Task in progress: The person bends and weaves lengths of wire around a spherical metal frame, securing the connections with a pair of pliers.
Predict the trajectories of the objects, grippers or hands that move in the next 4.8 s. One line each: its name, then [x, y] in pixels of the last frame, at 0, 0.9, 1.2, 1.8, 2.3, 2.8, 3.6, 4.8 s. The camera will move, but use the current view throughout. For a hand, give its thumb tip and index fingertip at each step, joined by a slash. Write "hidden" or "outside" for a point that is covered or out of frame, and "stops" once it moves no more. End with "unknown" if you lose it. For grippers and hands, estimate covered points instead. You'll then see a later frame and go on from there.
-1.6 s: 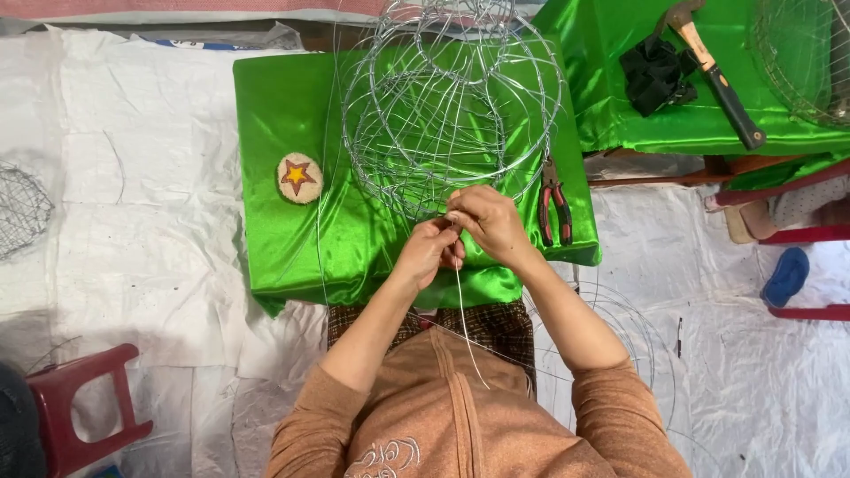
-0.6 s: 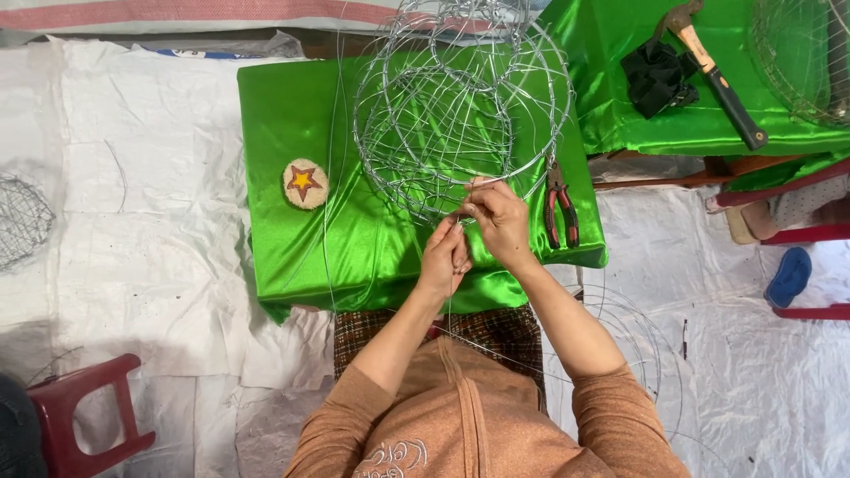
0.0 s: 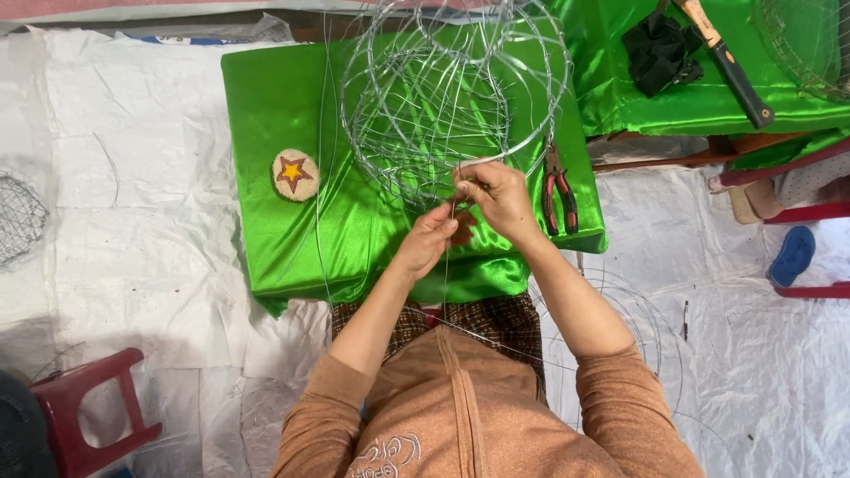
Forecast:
thin silver wire strand: [453, 207] [446, 201] [445, 199] [457, 199] [468, 200] [467, 199] [466, 200] [467, 189]
left hand: [458, 220]/[465, 197] [428, 202]/[444, 208] [441, 203]/[450, 198] [459, 201]/[461, 196] [461, 205]/[469, 199] [457, 206]/[467, 201] [457, 207]/[463, 199] [460, 188]/[457, 189]
right hand: [453, 186]/[454, 183] [458, 178]/[460, 173] [455, 178]/[458, 173] [456, 183]/[456, 175] [550, 195]/[564, 191] [493, 201]/[497, 191] [469, 137]/[478, 151] [471, 123]/[470, 131]

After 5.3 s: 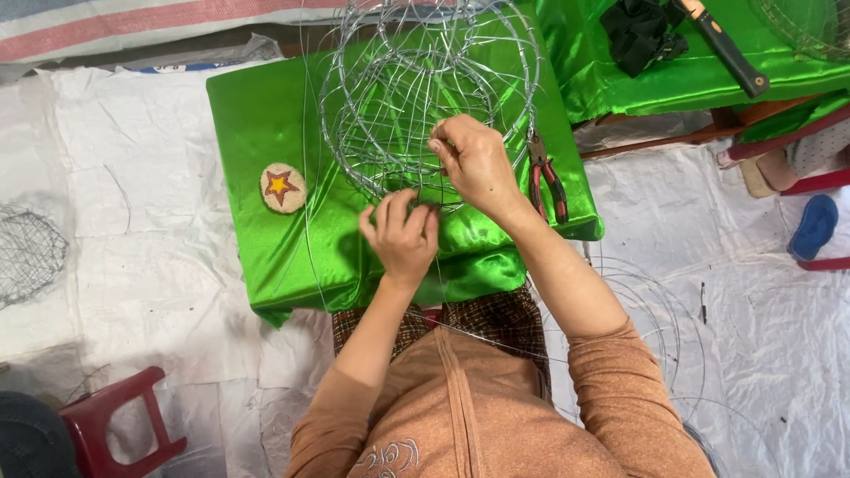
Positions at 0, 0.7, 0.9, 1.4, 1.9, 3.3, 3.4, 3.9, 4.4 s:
spherical wire frame: [428, 96] [422, 102] [421, 104] [425, 106] [416, 111] [421, 108] [421, 108] [423, 105] [427, 101]
red and black pliers: [542, 174] [542, 174] [542, 174] [547, 178] [470, 280] [483, 227] [481, 226] [467, 227] [477, 223]
thin silver wire strand: [441, 199] [437, 203] [438, 203] [440, 204] [428, 211] [431, 216] [430, 215] [425, 216] [437, 211]
left hand: [434, 209]/[428, 210] [434, 172]/[433, 177] [438, 174]/[432, 175] [438, 173]/[435, 176] [426, 181]/[425, 182] [415, 198]/[411, 178] [401, 228]/[399, 216] [418, 220]/[424, 216] [433, 218]/[439, 208]
right hand: [431, 139]/[435, 149] [460, 141]/[459, 139] [560, 179]/[572, 179] [536, 193]/[542, 198] [468, 322]/[467, 301] [514, 245]/[510, 238] [514, 246]/[511, 236] [514, 257]/[510, 239] [528, 260]/[524, 244]

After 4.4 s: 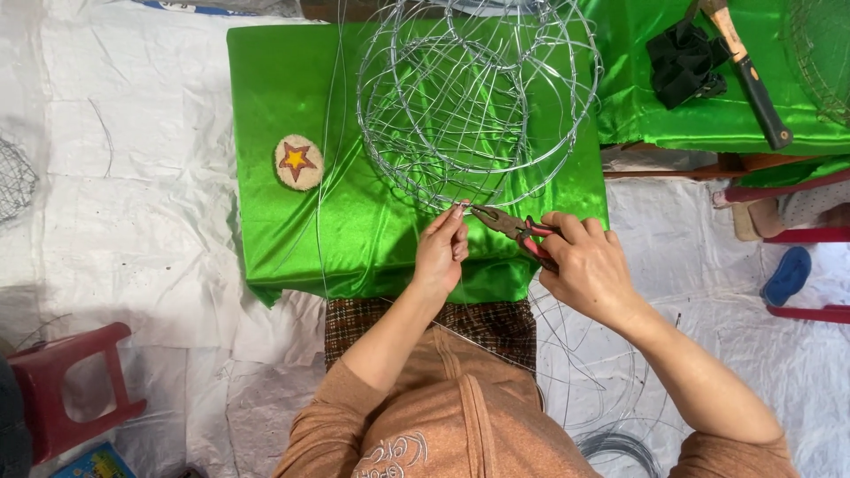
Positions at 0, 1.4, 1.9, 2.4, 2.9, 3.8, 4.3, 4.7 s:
red and black pliers: [523, 231] [468, 231] [471, 221] [462, 222] [487, 230] [556, 215] [570, 211] [574, 218]
left hand: [458, 212]/[464, 204] [470, 221]/[474, 206] [479, 213]/[482, 204] [481, 213]/[484, 203] [466, 216]/[474, 203] [449, 220]/[456, 207] stops
right hand: [553, 272]/[550, 255] [490, 300]/[502, 284] [477, 290]/[492, 283] [473, 289]/[484, 286] [508, 301]/[513, 289] [554, 246]/[541, 243] [554, 245]/[543, 230] [552, 243]/[538, 224]

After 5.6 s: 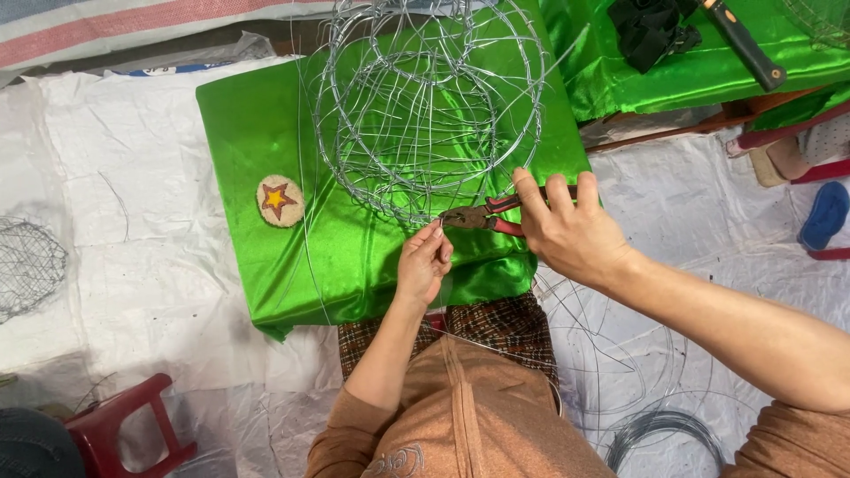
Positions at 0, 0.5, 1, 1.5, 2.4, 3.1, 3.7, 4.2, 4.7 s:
spherical wire frame: [428, 109] [424, 107] [424, 104] [426, 104] [426, 105] [429, 112] [414, 98] stops
red and black pliers: [495, 216] [492, 215] [493, 218] [496, 214] [504, 215] [511, 222] [570, 183] [534, 162] [538, 166]
left hand: [439, 231]/[446, 218] [444, 231]/[447, 208] [451, 227]/[453, 205] [453, 227]/[456, 204] [459, 230]/[457, 228] [458, 229]/[460, 227] [442, 217]/[443, 201] [441, 215]/[449, 200] [448, 217]/[453, 198]
right hand: [530, 207]/[534, 200] [534, 217]/[519, 199] [534, 226]/[528, 216] [543, 206]/[509, 184] [544, 231]/[506, 200] [546, 225]/[546, 223] [564, 229]/[573, 204] [540, 177]/[554, 162] [460, 132]/[458, 134]

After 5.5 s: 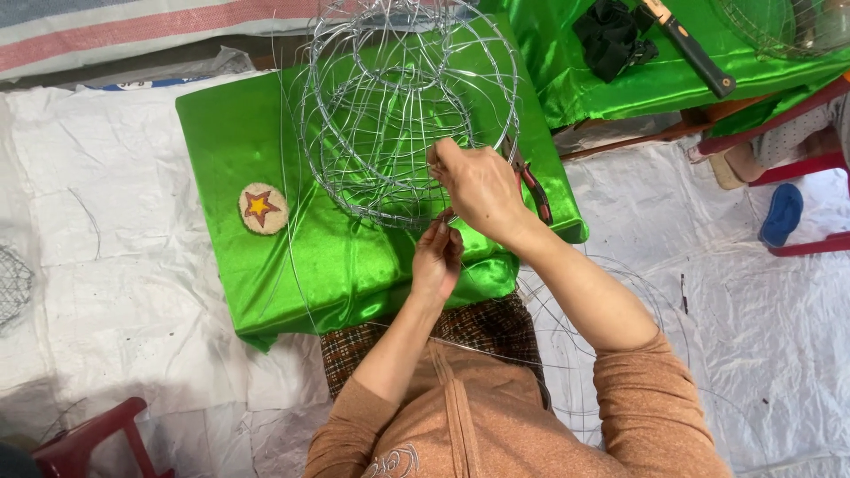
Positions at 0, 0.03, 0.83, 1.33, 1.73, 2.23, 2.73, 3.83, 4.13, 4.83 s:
left hand: [446, 224]/[449, 208] [446, 224]/[449, 208] [450, 228]/[457, 212] [446, 234]/[441, 219] [436, 169]/[421, 160] [434, 176]/[423, 178] [437, 176]/[426, 183] [445, 208]/[435, 207] [444, 203]/[434, 215] [452, 217]/[439, 218]
right hand: [435, 175]/[440, 170] [435, 175]/[437, 169] [438, 155]/[430, 155] [433, 152]/[427, 151] [425, 149]/[423, 148] [422, 155]/[424, 150] [441, 125]/[439, 122] [437, 138]/[442, 152] [439, 154]/[436, 146] [443, 187]/[448, 192]

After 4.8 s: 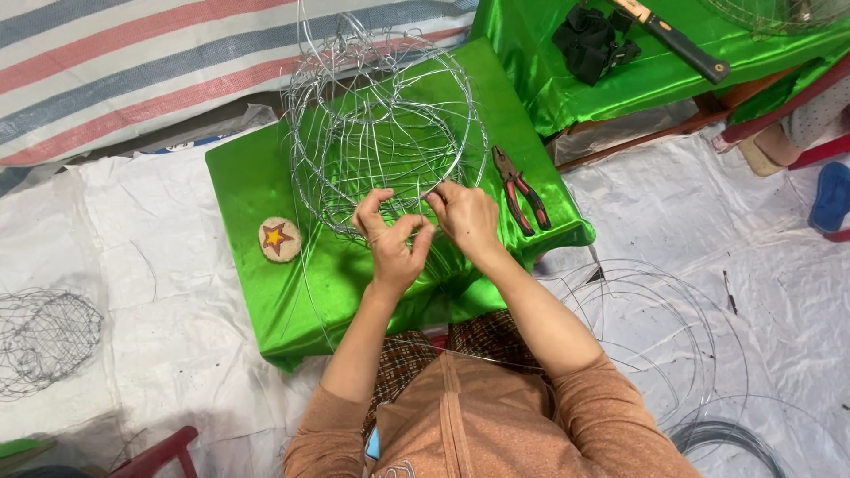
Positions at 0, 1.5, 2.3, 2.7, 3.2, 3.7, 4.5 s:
spherical wire frame: [386, 133] [380, 134] [370, 139] [362, 139] [354, 133] [362, 131] [371, 145]
thin silver wire strand: [428, 212] [444, 241] [454, 264] [427, 251] [391, 239] [390, 242] [410, 245]
left hand: [432, 222]/[422, 225] [417, 217]/[402, 196] [405, 212]/[393, 209] [397, 209]/[387, 210] [388, 215]/[378, 203] [404, 213]/[393, 209] [416, 219]/[408, 217]
right hand: [429, 197]/[436, 202] [444, 245]/[464, 254] [456, 264]/[467, 285] [436, 266]/[428, 251] [447, 233]/[425, 251] [433, 260]/[418, 271] [447, 246]/[444, 279]

